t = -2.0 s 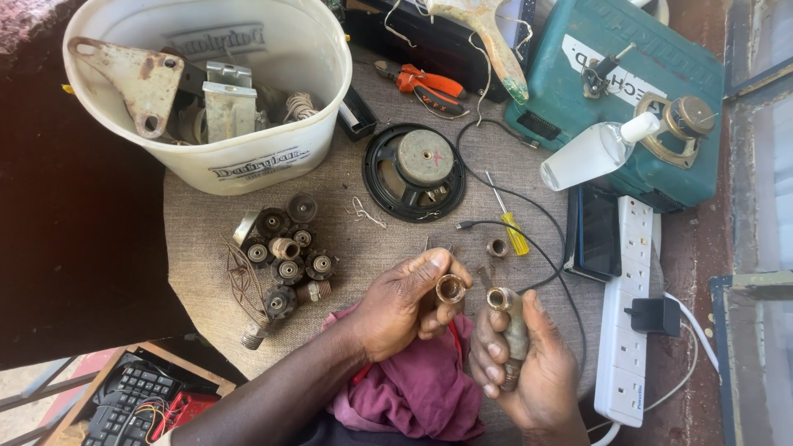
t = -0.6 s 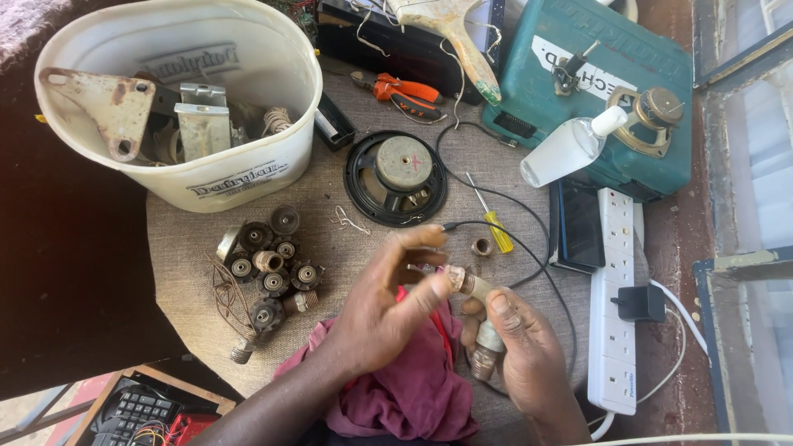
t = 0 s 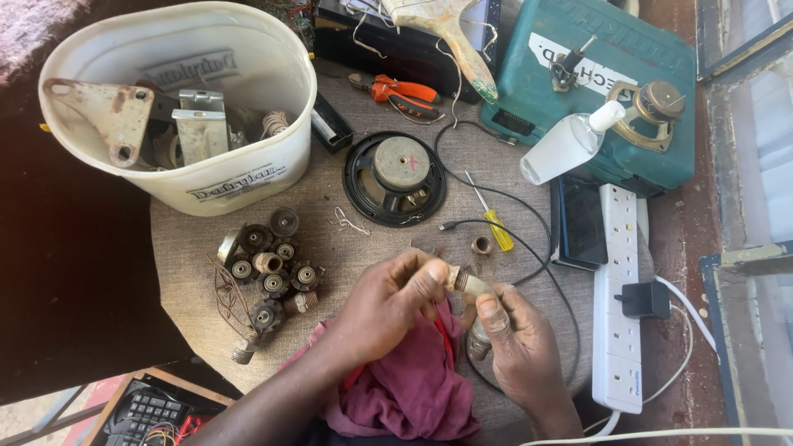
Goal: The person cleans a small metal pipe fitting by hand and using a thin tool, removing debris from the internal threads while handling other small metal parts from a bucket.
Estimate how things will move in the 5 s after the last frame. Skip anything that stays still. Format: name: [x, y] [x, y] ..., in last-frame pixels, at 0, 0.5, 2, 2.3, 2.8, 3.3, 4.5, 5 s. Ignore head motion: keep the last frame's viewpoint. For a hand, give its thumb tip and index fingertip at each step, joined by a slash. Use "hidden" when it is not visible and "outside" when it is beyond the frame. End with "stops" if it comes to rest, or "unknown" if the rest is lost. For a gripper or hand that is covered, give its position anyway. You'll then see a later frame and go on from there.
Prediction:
grey metal elbow pipe fitting: [481, 304] [482, 305] [466, 338] [476, 356] [506, 313] [571, 324] [556, 312] [544, 296]
threaded brass pipe nut: [454, 278] [454, 282] [440, 322] [452, 314] [469, 301] [570, 285] [573, 274] [557, 260]
bunch of metal valve parts: [269, 275] [269, 275] [269, 275] [269, 275] [269, 275] [269, 275] [286, 264] [312, 265]
left hand: [441, 265]/[441, 286] [451, 285]/[453, 294] [444, 285]/[411, 333] [454, 333]/[461, 288] [475, 325]/[465, 281] [459, 268]/[469, 238] [315, 263]/[277, 230] [311, 253]/[288, 243]
right hand: [485, 299]/[464, 310] [486, 302]/[462, 306] [447, 349]/[463, 320] [473, 311]/[438, 336] [507, 316]/[486, 305] [589, 309]/[558, 289] [581, 304]/[555, 278] [568, 296]/[542, 276]

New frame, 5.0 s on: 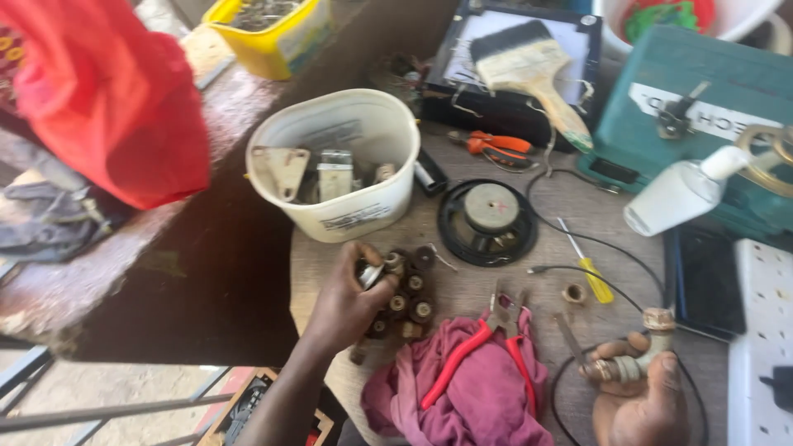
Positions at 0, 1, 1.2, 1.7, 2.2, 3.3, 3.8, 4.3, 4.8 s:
grey metal elbow pipe fitting: [642, 359] [635, 368] [638, 369] [628, 371] [634, 386] [650, 397] [640, 385] [631, 367] [617, 375]
threaded brass pipe nut: [658, 320] [635, 318] [637, 319] [630, 320] [634, 334] [653, 345] [642, 338] [648, 316] [609, 321]
bunch of metal valve parts: [396, 292] [412, 293] [371, 194] [362, 142] [365, 167] [355, 154] stops
left hand: [395, 280]/[377, 269] [417, 286]/[409, 243] [366, 198]/[362, 130] [392, 100]/[365, 111] [368, 166]/[373, 152] [582, 322]/[586, 281] [409, 178]/[400, 159] [487, 379]/[484, 319] [485, 356]/[471, 346]
right hand: [672, 363]/[640, 337] [655, 357]/[625, 342] [655, 354]/[627, 341] [648, 359]/[619, 346] [650, 369]/[623, 355] [701, 397]/[635, 365] [676, 378]/[640, 341] [643, 369]/[628, 350] [632, 362]/[604, 339]

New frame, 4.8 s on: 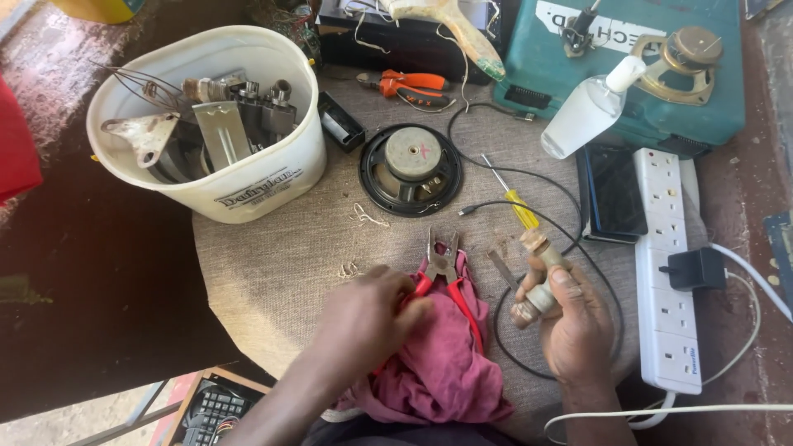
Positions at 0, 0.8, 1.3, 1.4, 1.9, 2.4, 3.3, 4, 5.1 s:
grey metal elbow pipe fitting: [545, 289] [525, 239] [478, 259] [470, 265] [474, 311] [503, 304] [453, 289] [447, 282] [490, 317]
threaded brass pipe nut: [534, 240] [494, 225] [468, 221] [460, 234] [525, 308] [534, 306] [494, 298] [485, 293] hidden
red-handled pliers: [437, 273] [418, 252] [411, 255] stops
left hand: [426, 298]/[411, 292] [396, 280]/[400, 255] [479, 288]/[471, 238] [470, 296]/[464, 270] [469, 280]/[503, 303] [504, 315]/[491, 307] [468, 287]/[453, 312] [462, 287]/[442, 303] [491, 335]/[480, 297]
right hand: [557, 274]/[531, 259] [511, 251]/[511, 238] [495, 253]/[476, 248] [483, 271]/[486, 270] [509, 328]/[523, 291] [548, 299]/[523, 303] [486, 304]/[500, 300] [474, 310]/[486, 284] [511, 274]/[480, 312]

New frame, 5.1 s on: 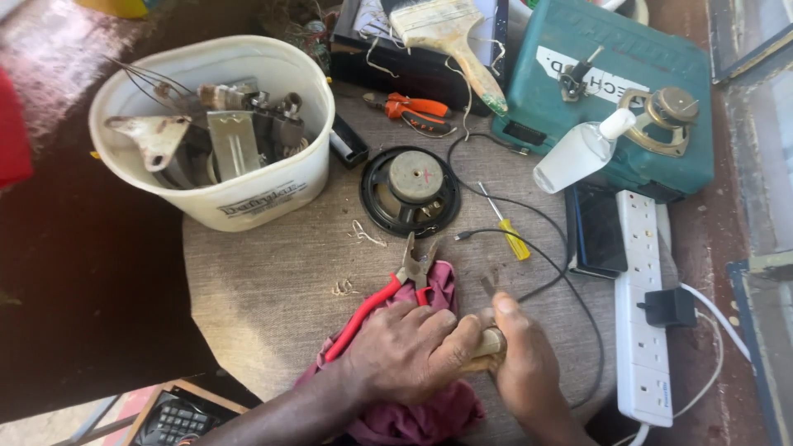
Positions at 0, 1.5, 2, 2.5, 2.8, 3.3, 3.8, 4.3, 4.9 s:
grey metal elbow pipe fitting: [486, 342] [470, 285] [465, 312] [449, 316] [470, 307] [448, 318] [455, 326] [456, 325] [468, 311]
left hand: [487, 361]/[477, 322] [461, 314]/[459, 283] [465, 310]/[463, 338] [459, 336]/[464, 317] [465, 332]/[468, 300] [463, 326]/[458, 324] [469, 322]/[472, 326] [470, 328]/[466, 324] [460, 330]/[462, 294]
right hand: [502, 300]/[470, 335] [471, 275]/[485, 272] [500, 296]/[499, 318] [480, 305]/[475, 311] [467, 294]/[480, 290] [488, 292]/[481, 306] [489, 306]/[492, 297] [492, 300]/[483, 301] [466, 296]/[471, 289]

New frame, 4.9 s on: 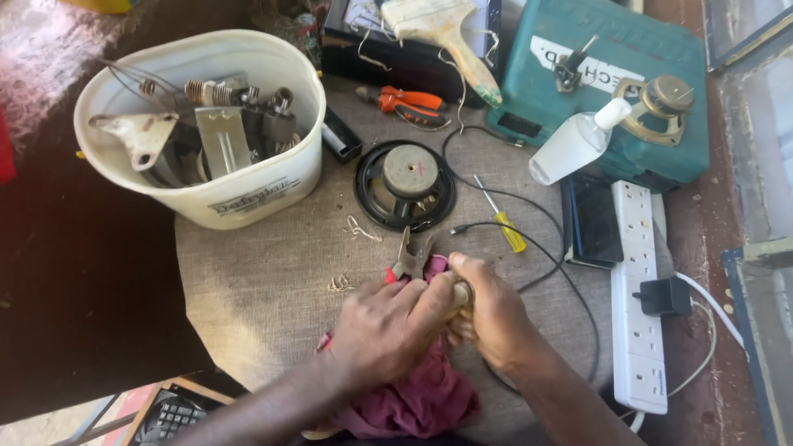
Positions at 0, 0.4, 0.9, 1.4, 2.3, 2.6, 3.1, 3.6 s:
grey metal elbow pipe fitting: [458, 295] [448, 310] [445, 294] [437, 290] stops
black smartphone: [595, 221] [595, 221] [595, 221] [608, 207] [619, 191] [623, 191] [621, 191] [602, 195]
left hand: [450, 314]/[453, 278] [462, 314]/[459, 306] [460, 298]/[463, 311] [440, 296]/[454, 302] [441, 290]/[455, 293] stops
right hand: [459, 282]/[465, 275] [480, 277]/[478, 305] [488, 275]/[487, 298] [581, 214]/[630, 206] [589, 200]/[684, 182] [592, 197]/[697, 181] [592, 197]/[698, 182] [583, 199]/[670, 182]

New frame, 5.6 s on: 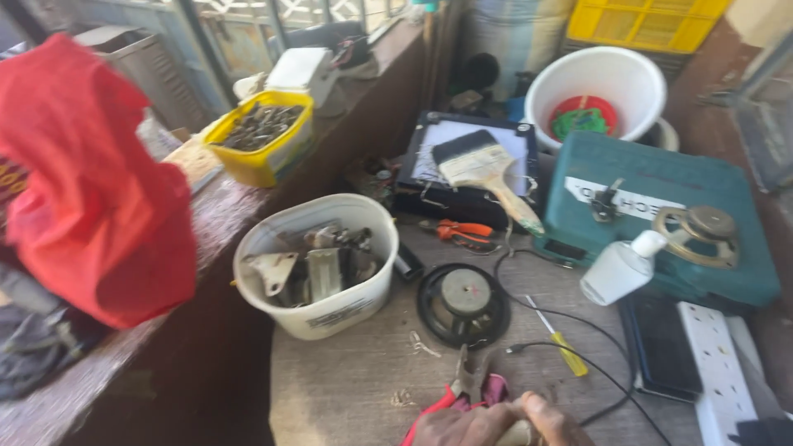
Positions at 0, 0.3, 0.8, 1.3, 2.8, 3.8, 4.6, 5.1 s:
grey metal elbow pipe fitting: [518, 435] outside outside outside [508, 434] [510, 437] [506, 433] [505, 432]
left hand: [518, 397]/[518, 402] outside outside outside/[532, 445] outside/[529, 436] outside/[531, 441] [524, 439]/outside [520, 435]/outside
right hand: [520, 413]/[520, 412] outside outside outside outside/[550, 415] outside/[562, 436] outside outside

